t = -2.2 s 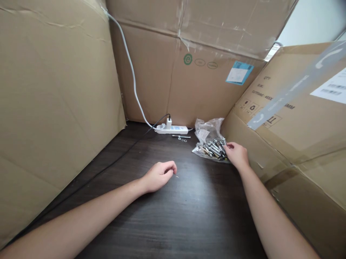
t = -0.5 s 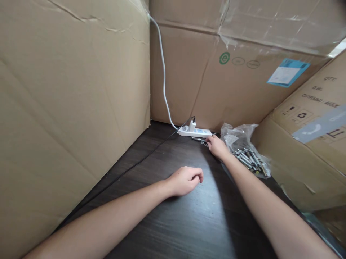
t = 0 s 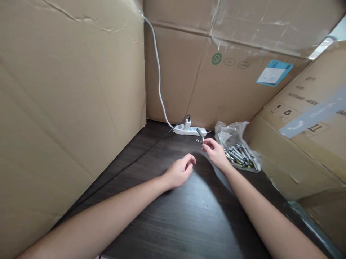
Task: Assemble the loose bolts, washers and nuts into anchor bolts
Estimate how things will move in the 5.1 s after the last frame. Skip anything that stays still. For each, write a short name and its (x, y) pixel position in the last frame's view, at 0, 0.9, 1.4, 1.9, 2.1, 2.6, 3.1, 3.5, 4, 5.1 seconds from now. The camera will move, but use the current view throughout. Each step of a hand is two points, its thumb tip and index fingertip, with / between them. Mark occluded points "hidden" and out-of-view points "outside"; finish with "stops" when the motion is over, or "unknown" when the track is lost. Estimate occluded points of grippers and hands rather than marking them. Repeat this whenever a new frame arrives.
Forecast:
steel sleeve anchor bolt: (201, 135) (192, 156) (196, 160) (196, 161) (194, 158) (193, 157) stops
flat steel washer: (203, 143) (203, 143) (203, 143) (203, 143) (203, 143) (203, 144) (204, 146) (195, 146) (193, 151) (191, 152)
left hand: (192, 165)/(195, 165) (195, 159)/(192, 162) (197, 168)/(195, 170) (199, 169)/(194, 175) (197, 166)/(194, 172) (196, 164)/(187, 172) stops
right hand: (203, 144)/(202, 144) (193, 168)/(193, 166) (201, 162)/(197, 158) (197, 163)/(193, 162) (199, 159)/(196, 156) (204, 145)/(203, 144) (204, 147)/(204, 146) (197, 146)/(195, 150) (198, 152)/(192, 151) (203, 146)/(203, 145)

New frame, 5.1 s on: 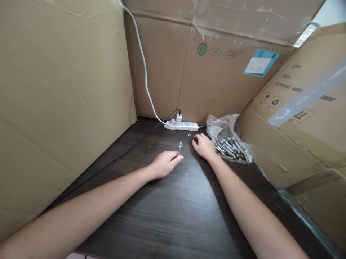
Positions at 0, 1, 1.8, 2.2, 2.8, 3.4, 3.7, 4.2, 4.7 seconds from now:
steel sleeve anchor bolt: (180, 150) (181, 151) (181, 151) (181, 151) (181, 152) (180, 152) (184, 157) (187, 164) (189, 167)
flat steel washer: (180, 146) (182, 147) (182, 147) (181, 147) (182, 147) (181, 148) (185, 153) (190, 162) (193, 163)
small spring washer: (192, 138) (194, 139) (183, 141) (183, 142) (183, 146) (182, 147) (187, 152) (191, 161) (193, 162)
steel hex nut: (189, 135) (189, 135) (189, 135) (189, 135) (189, 135) (187, 136) (188, 150) (193, 160) (194, 163)
left hand: (183, 157)/(176, 164) (184, 158)/(175, 165) (184, 158)/(176, 166) (184, 159)/(175, 165) (184, 159)/(176, 166) (183, 159)/(176, 166) (186, 165)/(180, 169) (187, 173)/(180, 173) (187, 173)/(179, 174)
right hand: (194, 141)/(194, 140) (195, 140)/(194, 140) (185, 139)/(184, 143) (184, 142)/(184, 145) (194, 139)/(191, 136) (187, 137)/(188, 138) (189, 151)/(189, 154) (193, 159)/(194, 163) (194, 161)/(195, 166)

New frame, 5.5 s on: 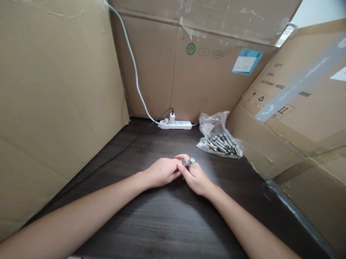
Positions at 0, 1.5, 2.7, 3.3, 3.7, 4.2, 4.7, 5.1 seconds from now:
flat steel washer: (190, 161) (182, 160) stops
small spring washer: (191, 161) (181, 160) (182, 161) (182, 160) (181, 161) stops
steel hex nut: (192, 160) (180, 159) stops
left hand: (182, 171)/(181, 173) (178, 161)/(181, 160) (178, 159)/(178, 164) (177, 160)/(179, 161) (178, 159)/(177, 164) stops
right hand: (179, 165)/(175, 162) (182, 163)/(182, 166) (182, 165)/(181, 162) (182, 164)/(182, 162) (181, 165)/(181, 163) stops

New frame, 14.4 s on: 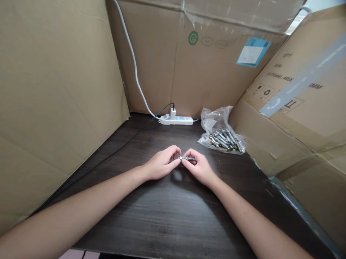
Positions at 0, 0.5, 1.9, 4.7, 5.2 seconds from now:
steel sleeve anchor bolt: (188, 158) (187, 158) (187, 159) (178, 159) (177, 158)
left hand: (180, 160)/(181, 159) (180, 162)/(181, 160) (181, 162)/(180, 161) (179, 154)/(175, 157) (178, 149)/(172, 155)
right hand: (182, 160)/(184, 161) (182, 160)/(185, 161) (184, 160)/(186, 162) (160, 186)/(157, 186) (177, 164)/(181, 169)

